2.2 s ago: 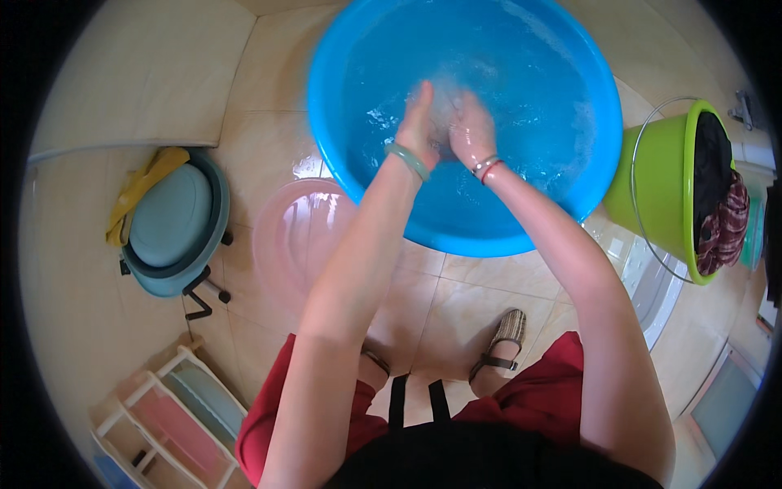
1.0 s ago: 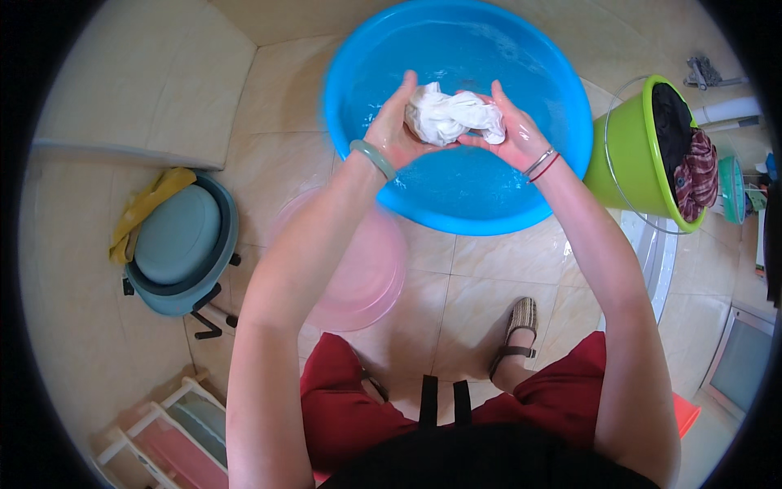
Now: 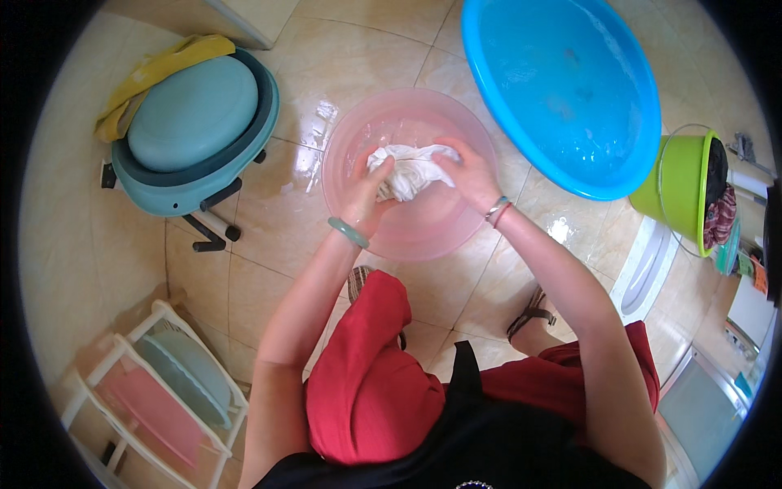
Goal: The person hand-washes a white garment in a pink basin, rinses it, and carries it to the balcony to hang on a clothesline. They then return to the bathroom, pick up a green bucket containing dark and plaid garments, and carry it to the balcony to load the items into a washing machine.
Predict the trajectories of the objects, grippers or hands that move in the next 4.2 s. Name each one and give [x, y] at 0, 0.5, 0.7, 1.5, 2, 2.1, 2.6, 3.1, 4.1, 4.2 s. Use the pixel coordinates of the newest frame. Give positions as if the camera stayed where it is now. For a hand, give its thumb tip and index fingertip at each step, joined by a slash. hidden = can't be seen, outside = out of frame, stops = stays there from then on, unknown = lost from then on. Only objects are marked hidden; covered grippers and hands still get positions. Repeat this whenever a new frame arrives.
white garment: [412, 169] [404, 153] [402, 169] [404, 173] [400, 154] [399, 167] [391, 164] [396, 162] [394, 161] [403, 159]
left hand: [393, 160]/[383, 149] [390, 160]/[380, 151] [392, 155]/[389, 135] [378, 152]/[394, 159] [387, 154]/[395, 149] [388, 150]/[395, 139] [376, 131]/[402, 129] [362, 149]/[378, 151] [375, 129]/[397, 137] [382, 136]/[396, 146]
right hand: [437, 155]/[439, 140] [413, 165]/[419, 141] [370, 207]/[374, 184] [422, 145]/[428, 138] [398, 162]/[405, 151] [373, 188]/[380, 175] [343, 189]/[354, 188] [425, 148]/[431, 140] [345, 185]/[357, 186] [360, 173]/[368, 177]

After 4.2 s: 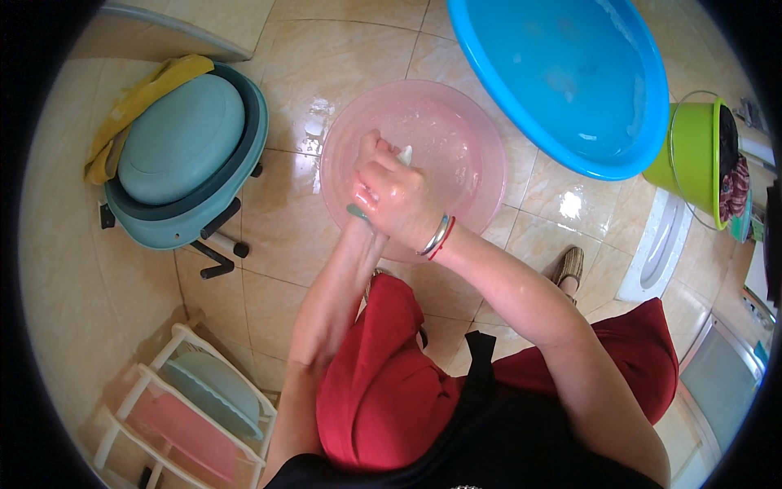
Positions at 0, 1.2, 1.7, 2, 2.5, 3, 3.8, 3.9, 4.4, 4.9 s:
white garment: [401, 159] [404, 172] [422, 172] [448, 164] [434, 175] [431, 171] [428, 177] [428, 177] [421, 172] [418, 181]
left hand: [375, 136]/[392, 144] [375, 139]/[405, 140] [365, 144]/[400, 155] [410, 173]/[413, 174] [375, 167]/[373, 172] [385, 184]/[386, 164] [386, 169]/[392, 162] [387, 171]/[393, 163] [379, 188]/[388, 179] [382, 187]/[391, 174]
right hand: [357, 181]/[366, 184] [340, 228]/[354, 217] [452, 124]/[436, 130] [462, 124]/[443, 130] [473, 146]/[465, 140] [472, 164]/[466, 154] [471, 134]/[449, 133] [471, 133]/[448, 133] [476, 156]/[457, 166] [439, 165]/[437, 163]

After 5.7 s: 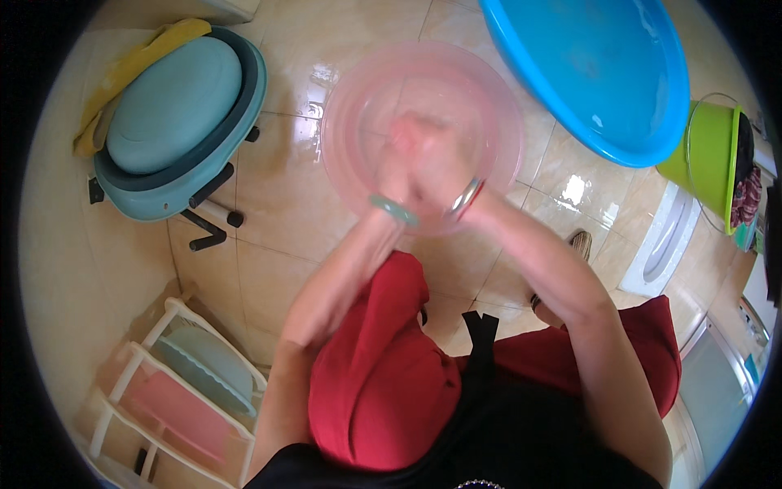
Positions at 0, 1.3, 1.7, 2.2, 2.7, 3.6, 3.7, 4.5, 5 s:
white garment: hidden [426, 148] [421, 153] [417, 135] [424, 144] [432, 144] [437, 140] [448, 164] [448, 164]
left hand: [403, 125]/[429, 131] [388, 125]/[420, 134] [386, 137]/[392, 126] [386, 121]/[386, 104] [415, 163]/[412, 135] [421, 113]/[432, 117] [443, 124]/[421, 106] [470, 166]/[478, 179] [475, 186]/[472, 186]
right hand: [395, 130]/[403, 137] [449, 96]/[442, 112] [448, 123]/[440, 126] [426, 130]/[425, 117] [436, 161]/[426, 128] [437, 114]/[434, 91] [439, 118]/[431, 94] [440, 144]/[421, 132] [412, 119]/[393, 123]

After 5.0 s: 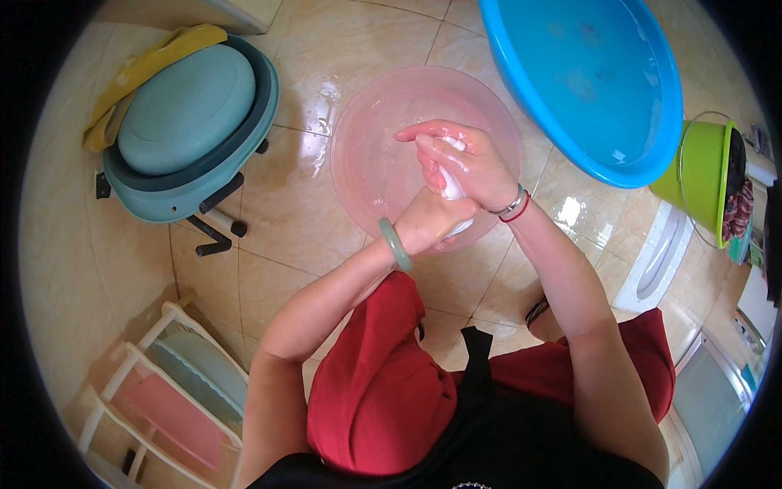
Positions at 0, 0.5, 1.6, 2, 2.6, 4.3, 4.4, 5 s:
white garment: [452, 183] [447, 194] [342, 164] [343, 156] [282, 176] [582, 32] [582, 31] hidden
translucent pink basin: [426, 159] [426, 159] [428, 159] [430, 160] [410, 164] [620, 190] [621, 190] [663, 157]
left hand: [476, 205]/[473, 205] [468, 198]/[463, 192] [380, 179]/[365, 158] [378, 171]/[365, 156] [330, 188]/[308, 164] [627, 95]/[579, 69] [626, 94]/[580, 69] unknown
right hand: [421, 140]/[402, 143] [425, 117]/[431, 155] [469, 149]/[507, 105] [488, 158]/[489, 136] [487, 169]/[482, 136] [645, 228]/[629, 198] [645, 227]/[628, 198] [645, 229]/[609, 202]

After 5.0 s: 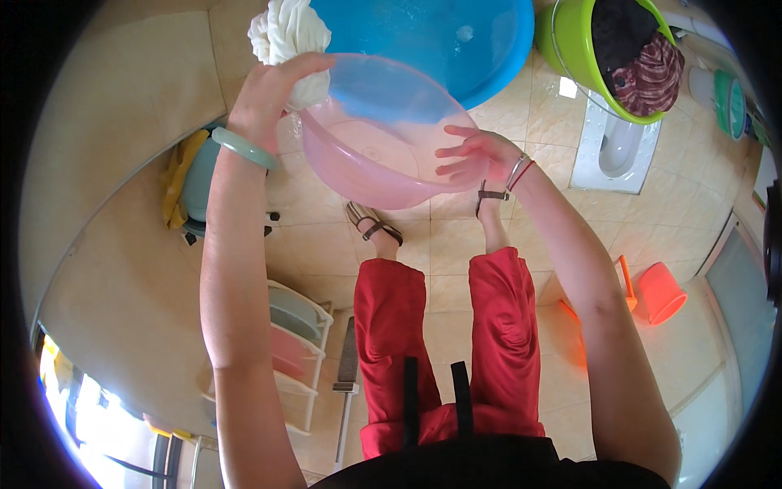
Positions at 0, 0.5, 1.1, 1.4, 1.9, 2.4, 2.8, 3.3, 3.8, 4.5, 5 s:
white garment: [291, 42] [367, 6] [284, 60] [256, 175] [226, 275] [290, 399] [313, 413] [300, 407] [295, 403] outside hidden
translucent pink basin: [386, 132] [377, 126] [394, 122] [369, 156] [278, 209] [255, 385] [274, 406] [276, 389] [268, 393] [264, 426] [264, 426]
left hand: [328, 55]/[324, 50] outside [326, 77]/[323, 60] [294, 172]/[276, 153] [246, 297]/[226, 259] [289, 395]/[286, 389] [311, 410]/[310, 404] [296, 407]/[297, 397] [289, 403]/[285, 393] outside unknown
right hand: [460, 148]/[446, 131] [432, 154]/[413, 147] [467, 143]/[467, 117] [484, 140]/[492, 107] [482, 120]/[477, 92] [270, 346]/[261, 324] [260, 380]/[253, 369] [261, 374]/[251, 364] [254, 383]/[257, 362] outside unknown

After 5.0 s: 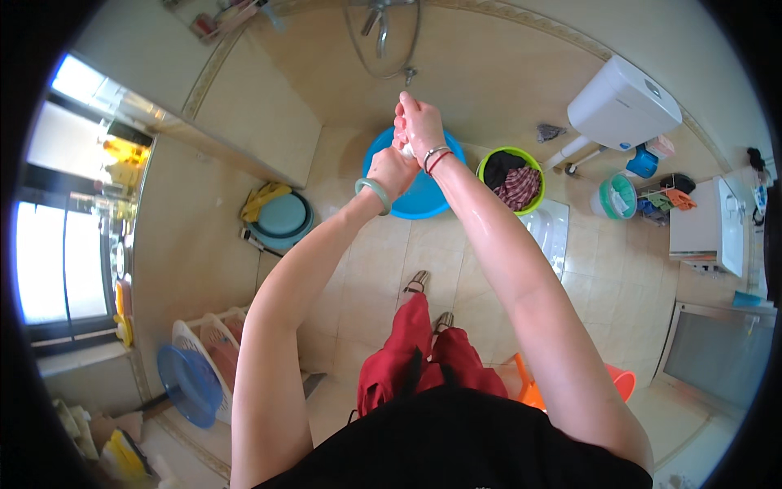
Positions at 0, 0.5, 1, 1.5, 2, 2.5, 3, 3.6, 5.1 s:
white garment: [407, 149] [449, 103] [652, 194] [711, 295] [730, 305] [745, 324] [760, 305] hidden [750, 323]
left hand: [423, 153]/[409, 164] [457, 130]/[452, 122] [656, 221]/[651, 183] [701, 316]/[701, 301] [735, 306]/[731, 308] [751, 314]/[748, 326] [763, 296]/[763, 302] unknown
right hand: [403, 94]/[400, 115] [476, 70]/[449, 75] [681, 209]/[667, 181] [719, 288]/[718, 281] [739, 307]/[739, 296] [748, 348]/[751, 330] [761, 326]/[762, 311] unknown

